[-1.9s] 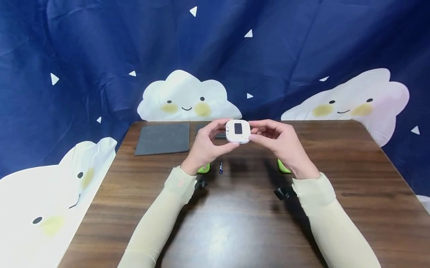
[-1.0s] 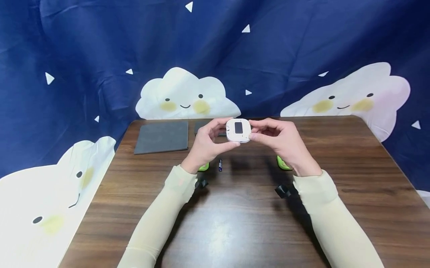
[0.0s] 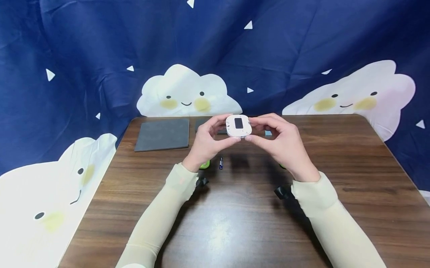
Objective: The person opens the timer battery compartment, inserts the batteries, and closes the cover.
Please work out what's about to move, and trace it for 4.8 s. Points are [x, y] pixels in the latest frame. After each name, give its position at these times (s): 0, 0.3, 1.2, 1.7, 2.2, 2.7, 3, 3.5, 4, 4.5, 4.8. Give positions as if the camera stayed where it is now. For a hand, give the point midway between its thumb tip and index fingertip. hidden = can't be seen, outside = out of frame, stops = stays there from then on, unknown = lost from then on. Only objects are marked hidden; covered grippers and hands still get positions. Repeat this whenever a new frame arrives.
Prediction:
white digital timer: [239, 126] [240, 127] [241, 124] [242, 125] [244, 125] [244, 126] [245, 127] [246, 128] [251, 141] [246, 156] [247, 158]
left hand: [240, 127] [241, 128] [238, 127] [240, 127] [242, 127] [241, 128] [242, 129] [243, 129] [249, 145] [245, 160] [245, 160]
right hand: [252, 129] [251, 130] [255, 125] [255, 123] [259, 122] [259, 123] [258, 127] [256, 129] [261, 144] [256, 158] [256, 161]

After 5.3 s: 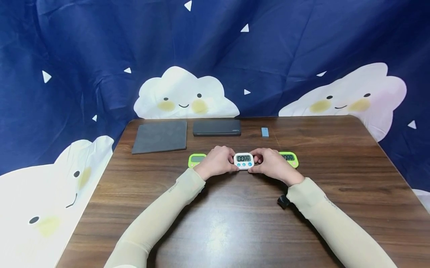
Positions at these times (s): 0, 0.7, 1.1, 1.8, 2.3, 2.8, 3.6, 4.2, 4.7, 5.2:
green digital timer: [197, 160] [197, 160] [197, 160] [197, 161] [197, 160] [208, 131] [225, 115] stops
left hand: [242, 163] [215, 147] [194, 154] [195, 162] [196, 161] [209, 134] [222, 116] stops
right hand: [254, 163] [248, 152] [217, 155] [208, 160] [208, 159] [221, 131] [238, 115] stops

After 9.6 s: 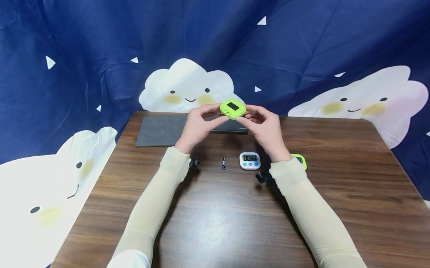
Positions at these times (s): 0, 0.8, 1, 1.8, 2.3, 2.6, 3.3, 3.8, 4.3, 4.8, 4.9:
green digital timer: [232, 109] [228, 110] [228, 111] [231, 114] [235, 118] [238, 120] [235, 120] [226, 113] [223, 111] stops
green battery cover: [239, 103] [235, 107] [236, 108] [240, 113] [244, 117] [246, 120] [246, 120] [230, 157] [223, 183] [222, 186] [221, 186]
left hand: [231, 111] [230, 114] [230, 114] [231, 115] [236, 119] [239, 121] [236, 119] [228, 114] [225, 111] stops
right hand: [245, 113] [241, 115] [241, 115] [242, 116] [247, 112] [248, 114] [248, 114] [235, 152] [229, 179] [229, 179] [227, 174]

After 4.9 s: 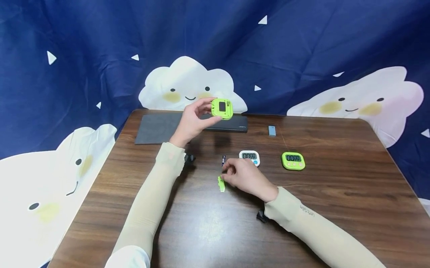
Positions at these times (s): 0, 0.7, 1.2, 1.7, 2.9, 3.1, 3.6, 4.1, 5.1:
green digital timer: [222, 109] [221, 107] [222, 108] [222, 108] [228, 113] [228, 112] [227, 112] [229, 114] [230, 117]
small blue battery: [224, 160] [224, 161] [224, 160] [230, 143] [236, 113] stops
left hand: [224, 109] [223, 108] [223, 108] [223, 109] [229, 114] [228, 113] [228, 113] [229, 115] [231, 118]
right hand: [227, 172] [229, 161] [228, 162] [234, 143] [240, 114] [240, 113] [243, 111] [243, 112] [243, 116]

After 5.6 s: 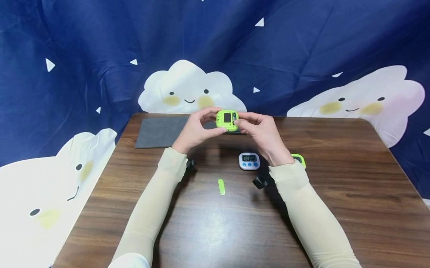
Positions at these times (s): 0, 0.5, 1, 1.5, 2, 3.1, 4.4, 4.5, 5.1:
green digital timer: [227, 120] [224, 117] [221, 114] [219, 112] [221, 113] [220, 113] [223, 118] stops
small blue battery: [234, 118] [231, 116] [227, 113] [226, 111] [227, 112] [226, 112] hidden hidden hidden
green battery cover: [221, 187] [221, 187] [221, 187] [221, 186] [221, 187] [223, 180] [232, 115] stops
left hand: [230, 121] [226, 118] [223, 115] [221, 114] [222, 114] [222, 113] [225, 119] stops
right hand: [240, 119] [242, 116] [227, 168] [226, 186] [226, 188] [227, 178] [237, 114] stops

